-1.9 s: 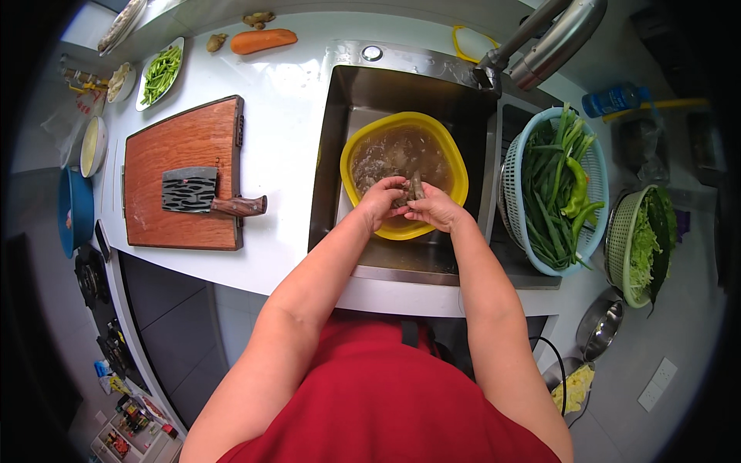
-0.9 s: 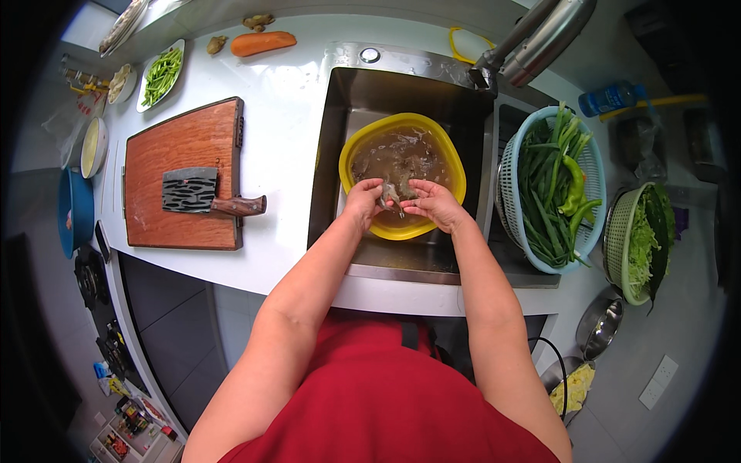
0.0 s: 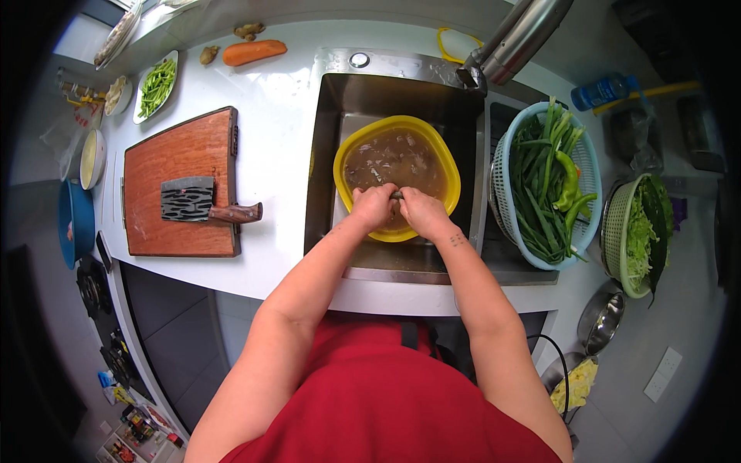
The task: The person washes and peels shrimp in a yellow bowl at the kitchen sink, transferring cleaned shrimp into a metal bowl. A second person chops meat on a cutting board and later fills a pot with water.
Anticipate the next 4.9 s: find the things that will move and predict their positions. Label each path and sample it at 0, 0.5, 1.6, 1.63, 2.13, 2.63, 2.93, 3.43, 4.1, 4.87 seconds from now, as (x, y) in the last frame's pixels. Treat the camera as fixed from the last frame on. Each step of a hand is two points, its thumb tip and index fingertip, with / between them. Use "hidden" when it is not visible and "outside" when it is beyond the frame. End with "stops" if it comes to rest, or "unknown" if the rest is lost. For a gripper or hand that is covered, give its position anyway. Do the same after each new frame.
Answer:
raw grey shrimp: (396, 197) (396, 197) (398, 201) (381, 189) (387, 185) (373, 172) (378, 163) hidden hidden hidden
left hand: (394, 203)/(394, 196) (394, 202)/(395, 195) (382, 182)/(385, 184) (383, 182)/(385, 185) (390, 182)/(389, 184) (382, 167)/(378, 166) (382, 162)/(380, 159) (379, 205)/(381, 175) (381, 181)/(374, 180) (401, 192)/(399, 177)
right hand: (403, 203)/(407, 200) (402, 195)/(403, 197) (439, 234)/(433, 225) (449, 249)/(443, 238) (493, 340)/(499, 329) (508, 300)/(511, 286) (437, 211)/(434, 200) (398, 206)/(400, 179) (418, 191)/(418, 179) (597, 302)/(597, 296)

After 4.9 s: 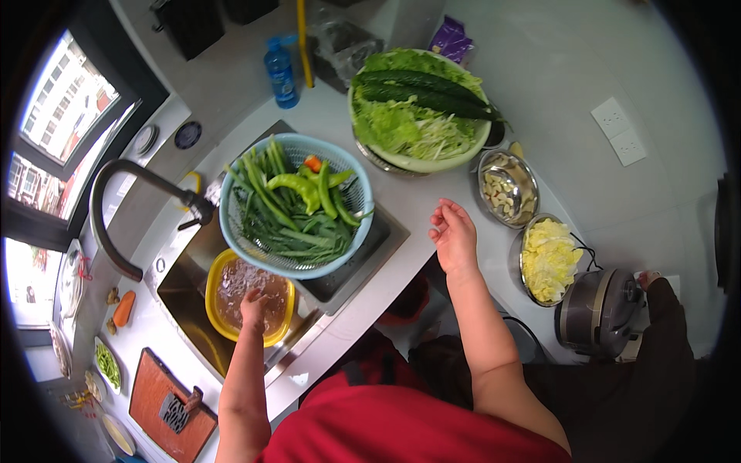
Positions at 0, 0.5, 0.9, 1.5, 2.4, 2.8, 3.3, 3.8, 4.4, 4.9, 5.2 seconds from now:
steel bowl with red sticker: (494, 131) (478, 125) (510, 108) (578, 146) (156, 348) stops
bunch of raw shrimp: hidden hidden hidden hidden hidden hidden (252, 299) (249, 306) (224, 314) (201, 311) (151, 330)
left hand: (267, 297)/(260, 289) (258, 302)/(252, 297) (256, 298)/(251, 293) (265, 294)/(260, 291) (263, 315)/(257, 305) (255, 307)/(247, 311) (245, 302)/(251, 295) (232, 310)/(242, 297) (226, 320)/(235, 306) (227, 331)/(226, 322) (174, 343)/(176, 332)
right hand: (446, 206)/(442, 202) (492, 136)/(500, 136) (540, 117)/(544, 123) (643, 179)/(639, 161) (176, 317)/(186, 320) (267, 297)/(263, 272) (257, 285)/(250, 285) (255, 281)/(245, 282) (221, 298)/(222, 290) (198, 299)/(189, 284) (145, 308)/(133, 291)

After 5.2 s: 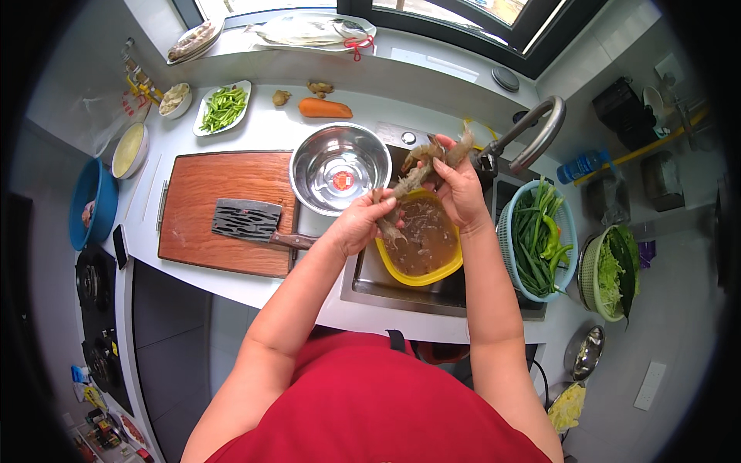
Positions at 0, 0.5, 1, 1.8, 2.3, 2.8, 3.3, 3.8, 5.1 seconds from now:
bunch of raw shrimp: (417, 176) (333, 157) (336, 164) (347, 182) stops
raw grey shrimp: hidden hidden hidden (350, 160) (407, 201) (428, 226) (420, 227) (400, 230) (398, 247)
left hand: (392, 200)/(398, 196) (324, 166)/(332, 165) (335, 165)/(334, 156) (353, 168)/(356, 154) (404, 207)/(404, 196) (425, 232)/(424, 225) (420, 231)/(423, 225) (402, 223)/(399, 216) (401, 244)/(400, 237)
right hand: (439, 162)/(439, 140) (349, 138)/(354, 119) (347, 146)/(351, 123) (354, 163)/(355, 154) (414, 207)/(414, 198) (441, 216)/(435, 218) (454, 218)/(450, 217) (452, 248)/(453, 237) (430, 248)/(428, 243)

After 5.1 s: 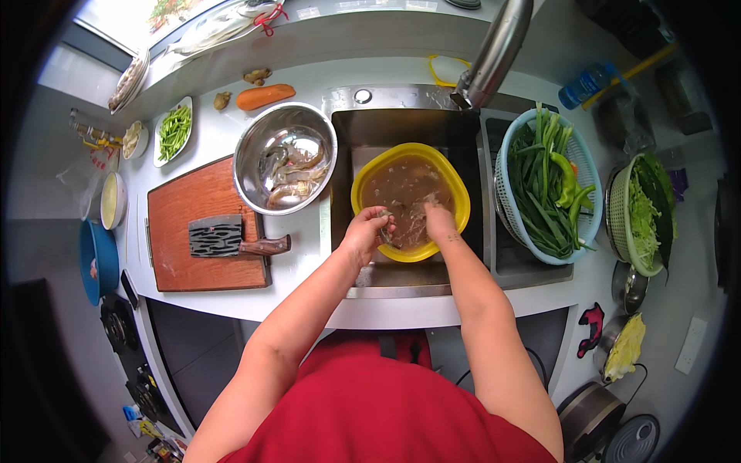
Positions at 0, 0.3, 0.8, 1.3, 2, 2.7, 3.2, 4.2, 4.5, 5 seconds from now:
raw grey shrimp: (384, 222) (389, 215) (402, 202) hidden hidden hidden hidden hidden hidden hidden
left hand: (386, 218)/(385, 210) (390, 222)/(391, 204) (401, 192)/(405, 196) (282, 147)/(283, 134) (287, 160)/(280, 150) (287, 152)/(287, 141) (300, 152)/(302, 145) (307, 182)/(299, 168) (311, 176)/(303, 165) (311, 170)/(304, 163)
right hand: (429, 212)/(427, 206) (439, 221)/(430, 208) (419, 190)/(412, 183) (365, 152)/(355, 143) (355, 160)/(344, 152) (375, 159)/(366, 153) (376, 163)/(366, 155) (327, 163)/(317, 151) (314, 166)/(312, 157) (314, 157)/(312, 153)

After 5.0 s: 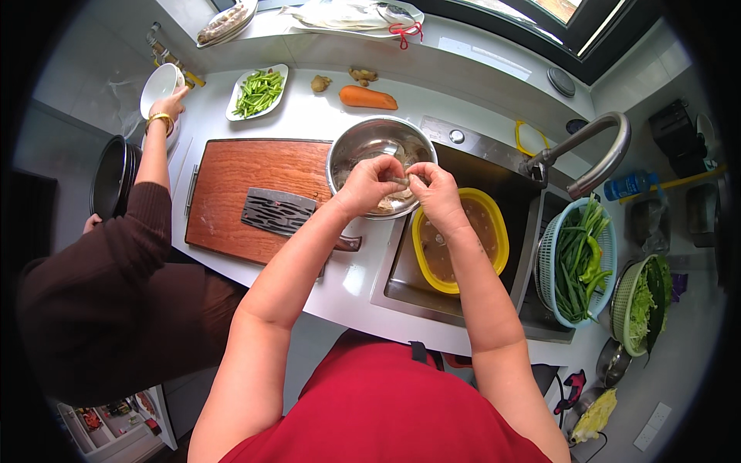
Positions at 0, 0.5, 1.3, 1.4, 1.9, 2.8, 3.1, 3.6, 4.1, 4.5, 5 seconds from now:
raw grey shrimp: (402, 182) (374, 163) hidden hidden hidden hidden hidden hidden hidden hidden hidden
left hand: (402, 187)/(398, 178) (376, 169)/(374, 162) (490, 166)/(497, 176) (490, 166)/(497, 177) (448, 257)/(452, 251) (479, 243)/(479, 243) (496, 254)/(502, 255) (461, 263)/(456, 256) (464, 267)/(463, 257) (465, 272)/(467, 254) (462, 266)/(465, 251)
right hand: (410, 177)/(408, 173) (459, 178)/(459, 170) (433, 273)/(431, 260) (436, 272)/(433, 263) (469, 251)/(463, 248) (475, 262)/(476, 254) (447, 241)/(457, 224) (460, 256)/(459, 242) (465, 271)/(461, 263) (469, 280)/(469, 270) (472, 266)/(471, 263)

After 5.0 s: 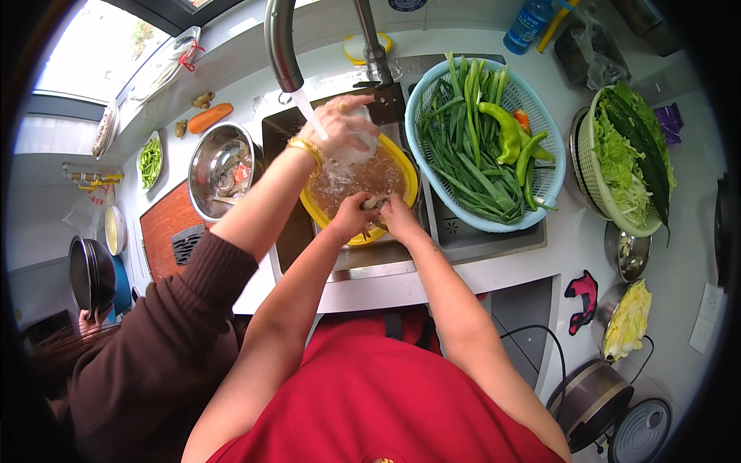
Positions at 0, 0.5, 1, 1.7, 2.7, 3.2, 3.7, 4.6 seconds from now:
handful of raw shrimp: (374, 206) (375, 207) (369, 202) (367, 208) (243, 158) stops
left hand: (373, 209)/(372, 192) (379, 211)/(378, 199) (372, 204)/(370, 195) (366, 208)/(364, 198) (237, 163)/(232, 147) (300, 185)/(300, 169) (326, 203)/(329, 191) (354, 199)/(353, 199)
right hand: (383, 205)/(385, 202) (392, 192)/(388, 191) (375, 195)/(375, 194) (376, 189)/(378, 189) (395, 185)/(399, 176) (360, 194)/(351, 174) (362, 202)/(358, 199) (364, 203)/(360, 191)

